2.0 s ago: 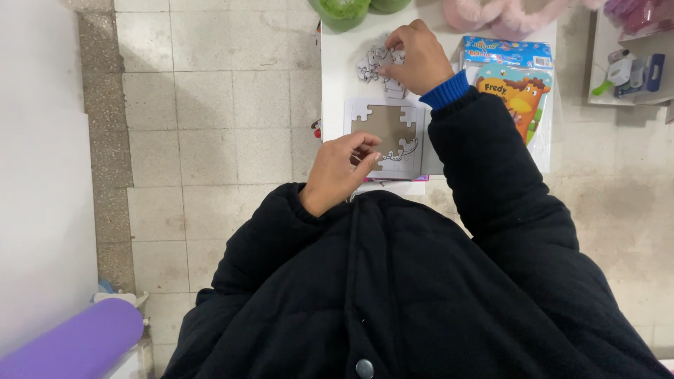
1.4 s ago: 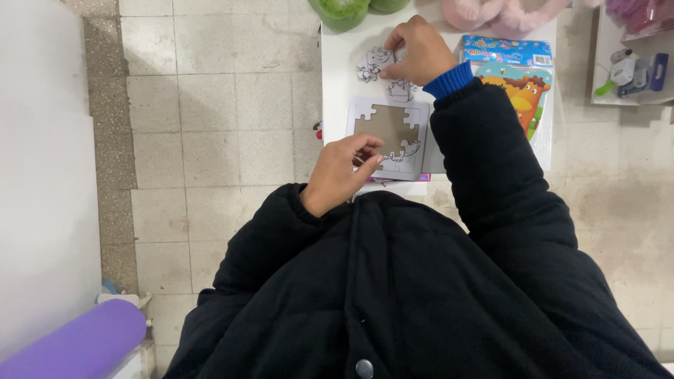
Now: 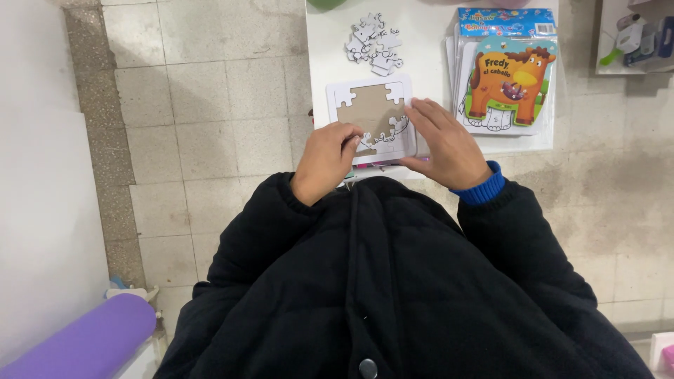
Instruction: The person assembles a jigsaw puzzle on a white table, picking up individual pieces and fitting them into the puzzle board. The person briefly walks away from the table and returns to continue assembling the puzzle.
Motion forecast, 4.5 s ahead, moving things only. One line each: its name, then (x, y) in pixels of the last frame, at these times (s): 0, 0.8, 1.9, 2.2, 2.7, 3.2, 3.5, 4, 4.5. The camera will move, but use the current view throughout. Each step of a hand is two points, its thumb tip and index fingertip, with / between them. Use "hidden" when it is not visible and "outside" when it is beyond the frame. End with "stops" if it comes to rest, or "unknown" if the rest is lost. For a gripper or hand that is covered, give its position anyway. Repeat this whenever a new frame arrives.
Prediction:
white jigsaw piece: (364, 138) (366, 143) (373, 144) (379, 141) (371, 142) (358, 142) (364, 140) (374, 80) hidden
right hand: (404, 163)/(408, 108) (396, 161)/(392, 119) (385, 152)/(381, 130) (391, 144)/(384, 127) (398, 147)/(387, 119) (388, 158)/(379, 150) (383, 156)/(381, 134) (381, 87)/(375, 69) (376, 68)/(384, 36)

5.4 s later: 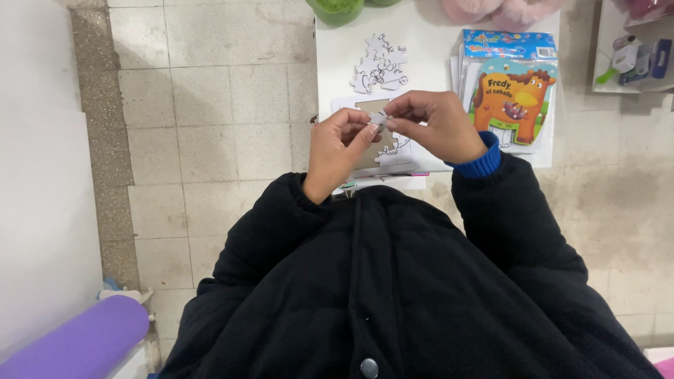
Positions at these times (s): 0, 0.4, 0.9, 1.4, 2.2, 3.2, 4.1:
white jigsaw piece: (378, 120) (384, 125) (403, 108) (407, 107) (400, 113) (407, 76) hidden
left hand: (374, 128)/(373, 121) (373, 134)/(377, 117) (370, 131)/(372, 113) (387, 162)/(397, 137) (387, 158)/(403, 135) (387, 161)/(401, 140) (384, 161)/(393, 142)
right hand: (391, 125)/(388, 111) (396, 123)/(385, 113) (414, 106)/(408, 98) (417, 104)/(411, 95) (403, 112)/(403, 103) (419, 72)/(419, 63) (408, 62)/(413, 40)

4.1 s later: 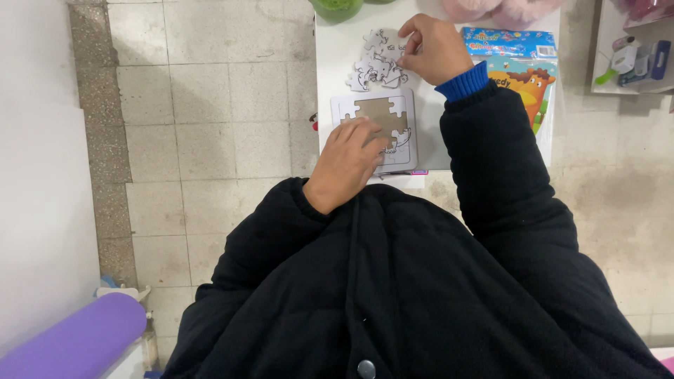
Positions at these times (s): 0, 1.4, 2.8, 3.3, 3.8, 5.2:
white puzzle board: (374, 130) (385, 129) (372, 123) (372, 123) (382, 124) (385, 116)
white jigsaw piece: (397, 58) (378, 154) stops
left hand: (377, 161)/(385, 142) (357, 152)/(359, 140) (359, 164)/(376, 144) (363, 158)/(368, 143) (370, 165)/(376, 141) (362, 157)/(366, 136)
right hand: (400, 62)/(405, 39) (384, 152)/(375, 140) (392, 169)/(391, 153) (393, 168)/(390, 159) (401, 163)/(405, 135) (393, 168)/(390, 140)

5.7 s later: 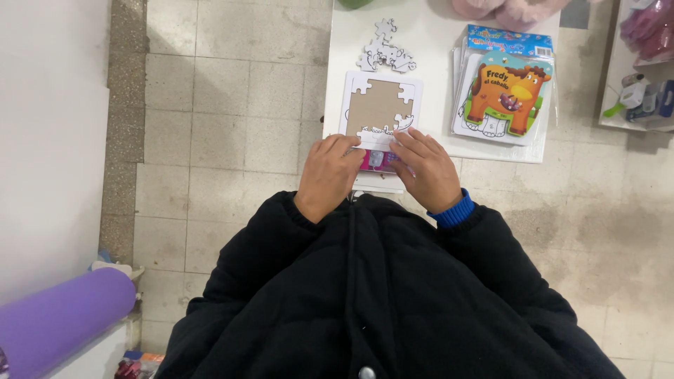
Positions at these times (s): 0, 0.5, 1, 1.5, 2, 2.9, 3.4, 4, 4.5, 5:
white puzzle board: (378, 112) (379, 131) stops
white jigsaw piece: hidden hidden hidden hidden (377, 94) (362, 139) (363, 136) (358, 127) (352, 141) (350, 138)
left hand: (358, 163)/(362, 154) (357, 165)/(364, 152) (357, 172)/(365, 159) (356, 170)/(362, 156) (357, 167)/(361, 155) (355, 142)/(360, 142) (357, 137)/(359, 145) (345, 145)/(345, 135) stops
right hand: (394, 166)/(393, 146) (392, 154)/(389, 133) (385, 103)/(384, 70) (394, 88)/(391, 80) (375, 101)/(382, 88) (372, 146)/(371, 131) (372, 151)/(369, 144) (368, 143)/(364, 137) (364, 157)/(359, 151) (373, 138)/(369, 127)

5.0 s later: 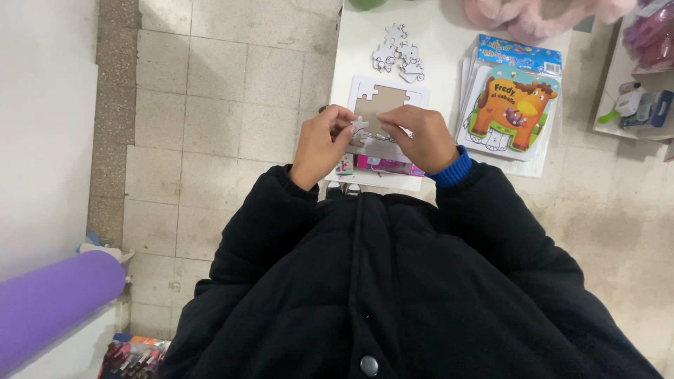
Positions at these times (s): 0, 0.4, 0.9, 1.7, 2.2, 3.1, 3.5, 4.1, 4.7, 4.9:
white jigsaw piece: (360, 125) (364, 122) (421, 104) hidden hidden hidden hidden hidden hidden hidden
white jigsaw piece: hidden hidden hidden hidden hidden (416, 50) (416, 49) (418, 49) (403, 66) (397, 68)
left hand: (353, 128)/(353, 120) (352, 130)/(354, 121) (367, 135)/(372, 122) (381, 106)/(391, 91) (380, 104)/(386, 96) (384, 104)/(386, 91) (384, 102)/(387, 95) (384, 106)/(386, 93) (395, 75)/(396, 56) (394, 72)/(393, 62)
right hand: (385, 127)/(382, 116) (376, 128)/(372, 114) (428, 107)/(425, 96) (401, 79)/(417, 61) (414, 59)/(420, 30) (416, 56)/(419, 26) (415, 56)/(416, 20) (423, 47)/(420, 23) (419, 64)/(416, 35) (411, 71)/(410, 42)

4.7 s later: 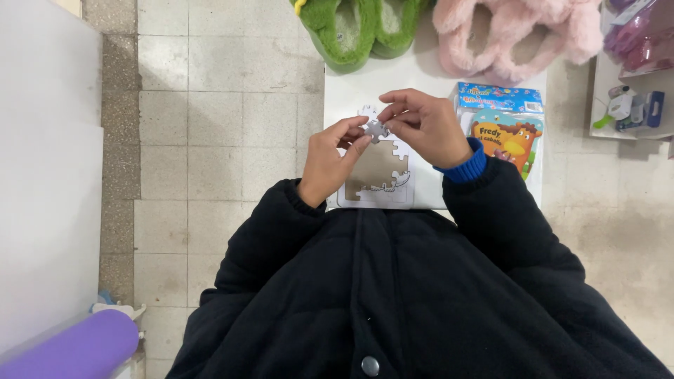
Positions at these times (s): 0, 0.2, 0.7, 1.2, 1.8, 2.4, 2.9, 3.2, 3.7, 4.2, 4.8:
white jigsaw piece: (376, 128) (371, 131) (389, 128) (407, 144) (405, 224) (408, 241) (414, 236) (397, 260) (310, 355) outside outside
left hand: (369, 139)/(368, 120) (368, 136)/(366, 125) (387, 128)/(387, 130) (406, 141)/(407, 142) (406, 232)/(403, 226) (412, 253)/(407, 250) (417, 247)/(415, 246) (402, 271)/(400, 277) (304, 375)/(312, 370) outside outside
right hand: (391, 124)/(384, 99) (385, 131)/(380, 105) (397, 126)/(388, 122) (410, 135)/(398, 132) (406, 212)/(390, 206) (407, 224)/(392, 223) (412, 223)/(396, 221) (399, 251)/(380, 240) (305, 339)/(296, 341) outside outside

